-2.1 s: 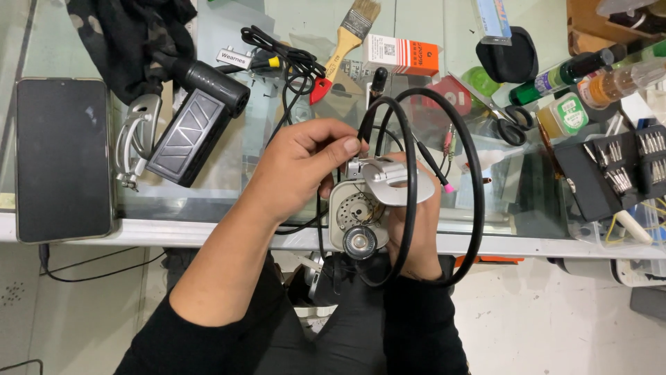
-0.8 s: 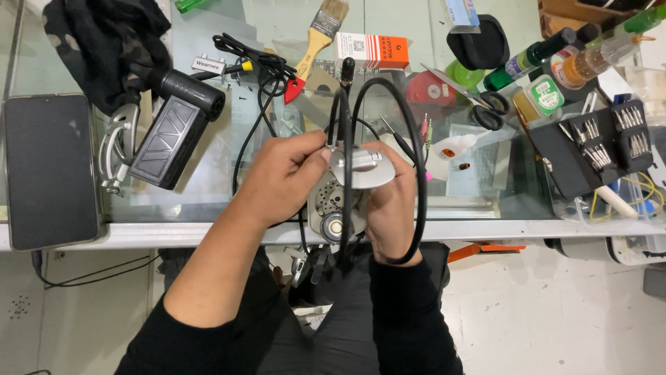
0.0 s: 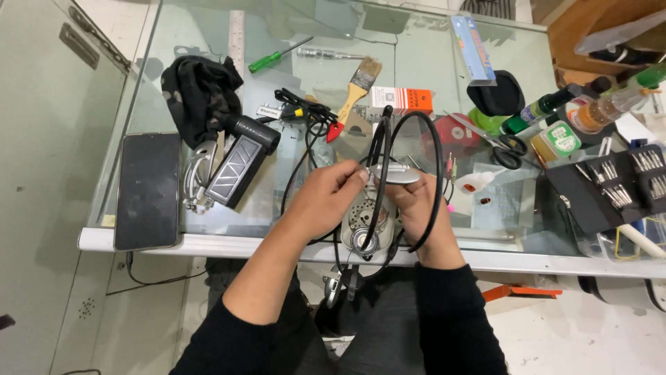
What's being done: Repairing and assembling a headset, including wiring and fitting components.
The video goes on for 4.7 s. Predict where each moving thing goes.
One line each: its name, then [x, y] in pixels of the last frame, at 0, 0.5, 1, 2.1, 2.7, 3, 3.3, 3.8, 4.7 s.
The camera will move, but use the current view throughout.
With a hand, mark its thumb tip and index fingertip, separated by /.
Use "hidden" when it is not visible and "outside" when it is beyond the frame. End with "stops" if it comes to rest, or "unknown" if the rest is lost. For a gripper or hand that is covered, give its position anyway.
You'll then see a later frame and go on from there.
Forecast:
black precision screwdriver with pink cap: [430, 183] [430, 183] [430, 183] [430, 183] [430, 183] [430, 183] [430, 183] [430, 183] [437, 251]
left hand: [361, 174]/[356, 195] [288, 134]/[292, 138] [351, 175]/[352, 170] [370, 176]/[379, 178] [373, 176]/[373, 173] [367, 174]/[365, 169] [364, 171]/[367, 166] [481, 293]/[519, 277] [416, 287]/[410, 281]
right hand: [381, 186]/[380, 189] [388, 172]/[387, 178] [384, 169]/[389, 180] [380, 170]/[383, 173] [380, 168]/[381, 171] [380, 169]/[380, 171] [384, 164]/[386, 175] [400, 173]/[402, 193] [388, 174]/[384, 177]

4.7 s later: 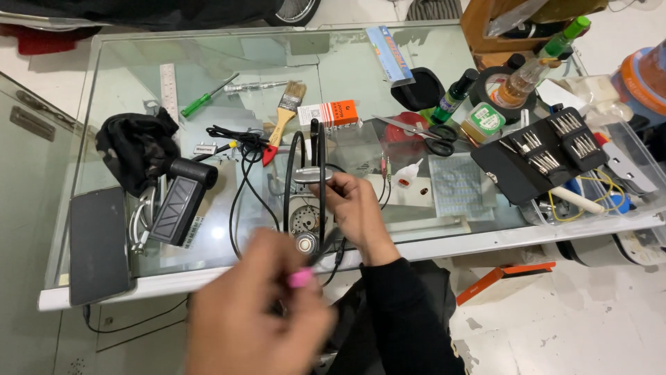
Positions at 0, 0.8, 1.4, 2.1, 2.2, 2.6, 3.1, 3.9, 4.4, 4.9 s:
silver and black wired headset: [308, 196] [311, 195] [308, 197] [305, 195] [301, 194] [296, 198] stops
black precision screwdriver with pink cap: [324, 250] [269, 213] [274, 211] [275, 209] [276, 206] [278, 198] [274, 193] hidden hidden hidden
left hand: [309, 288]/[301, 283] [269, 213]/[269, 217] [269, 212]/[271, 219] [268, 214]/[270, 219] [274, 209]/[266, 214] [241, 222]/[249, 222] [276, 198]/[254, 212] [263, 206]/[254, 214] [281, 202]/[273, 221] [273, 200]/[250, 213]
right hand: [312, 185]/[308, 188] [323, 190]/[320, 190] [319, 186]/[319, 189] [318, 185]/[319, 189] [318, 184]/[321, 190] [314, 189]/[318, 194] [312, 186]/[319, 196] [311, 193]/[310, 194] [312, 195]/[311, 196] [309, 189]/[306, 186]

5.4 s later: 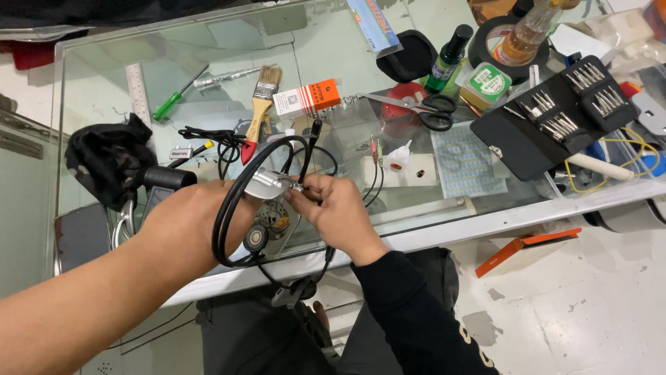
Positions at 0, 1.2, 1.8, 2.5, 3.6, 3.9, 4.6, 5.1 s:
silver and black wired headset: [264, 200] [298, 181] [297, 182] [281, 185] [292, 184] [300, 182] [326, 182] [341, 181]
black precision screwdriver with pink cap: hidden [185, 158] [214, 171] [252, 188] [145, 166] [197, 152] [130, 258] [216, 263]
left hand: [235, 213]/[232, 220] [189, 166]/[184, 164] [194, 166]/[193, 164] [279, 193]/[283, 186] [159, 159]/[151, 167] [180, 159]/[194, 161] [139, 244]/[159, 237] [225, 262]/[230, 251]
right hand: [287, 194]/[286, 196] [290, 172]/[296, 167] [326, 172]/[308, 168] [297, 171]/[286, 168] [301, 166]/[287, 165] [316, 174]/[305, 171] [332, 163]/[325, 173] [340, 167]/[335, 158]

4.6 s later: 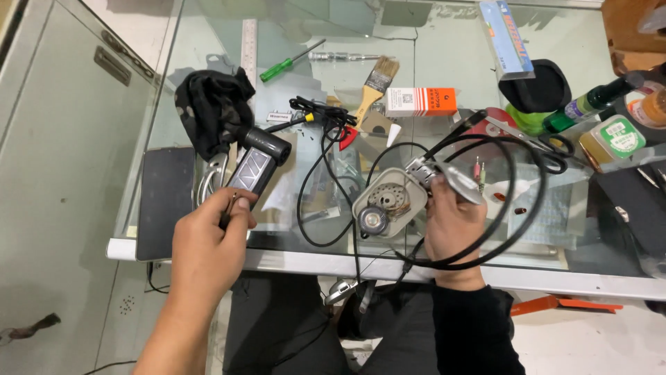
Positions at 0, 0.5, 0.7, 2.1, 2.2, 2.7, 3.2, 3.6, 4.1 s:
silver and black wired headset: [429, 193] [446, 197] [433, 191] [418, 184] [417, 184] [421, 182] [423, 183] [407, 177] [406, 174]
black precision screwdriver with pink cap: [227, 216] [302, 244] [346, 227] [382, 207] hidden hidden hidden hidden hidden
left hand: [239, 204]/[256, 201] [312, 245]/[317, 236] [353, 234]/[363, 208] [361, 224]/[381, 223] [358, 223]/[371, 227] [371, 218]/[390, 213] [402, 175]/[407, 180] [411, 164]/[410, 171] [425, 166]/[430, 167]
right hand: [441, 176]/[430, 184] [450, 183]/[447, 172] [437, 180]/[445, 168] [436, 173]/[432, 168] [435, 174]/[431, 167] [441, 171]/[432, 164] [439, 169]/[428, 166] stops

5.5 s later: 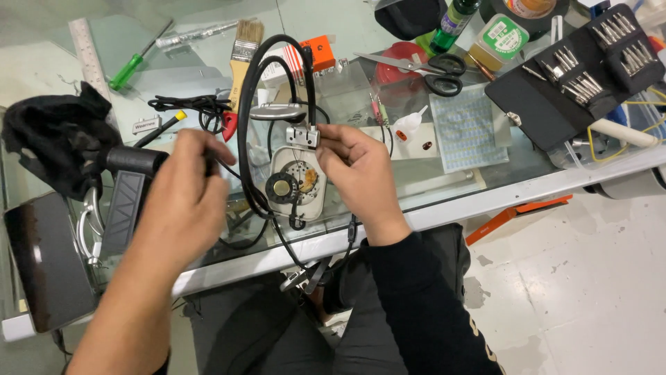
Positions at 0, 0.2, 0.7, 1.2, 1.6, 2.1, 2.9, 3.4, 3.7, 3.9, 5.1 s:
black precision screwdriver with pink cap: [211, 165] [115, 207] [275, 156] [268, 148] [271, 146] [271, 144] [273, 146] [271, 146] [272, 147] [273, 147] [277, 143]
left hand: [211, 185]/[226, 160] [130, 221]/[137, 144] [238, 181]/[249, 179] [249, 150]/[243, 168] [234, 156]/[244, 171] [230, 155]/[242, 166] [233, 148]/[245, 170] [248, 140]/[244, 168] [244, 146]/[243, 173] [246, 137]/[243, 174] [273, 145]/[248, 151]
right hand: [324, 151]/[315, 125] [310, 157]/[314, 122] [312, 156]/[316, 123] [314, 155]/[318, 122] [316, 154]/[317, 123] stops

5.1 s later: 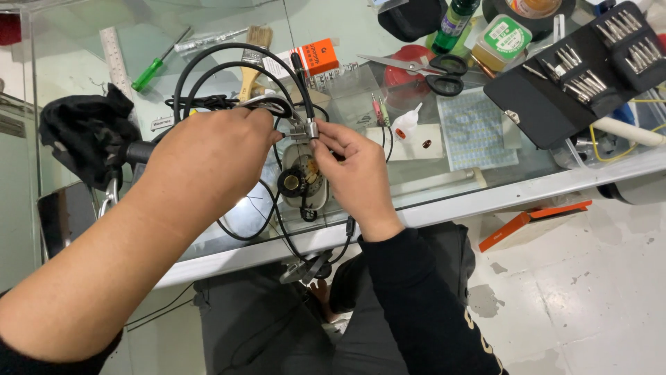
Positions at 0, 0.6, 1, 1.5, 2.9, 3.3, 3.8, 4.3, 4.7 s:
silver and black wired headset: [285, 138] [287, 141] [293, 144] [284, 143] [281, 151] [280, 141] stops
black precision screwdriver with pink cap: [276, 136] [283, 138] [283, 138] [283, 138] [280, 148] [283, 147] [286, 146] hidden hidden
left hand: [272, 138]/[249, 144] [239, 154]/[265, 147] [256, 148]/[266, 159] [242, 156]/[260, 156] [279, 145]/[281, 174] [264, 165]/[265, 161] [276, 144]/[270, 166] [291, 136]/[275, 153] [281, 162]/[271, 178]

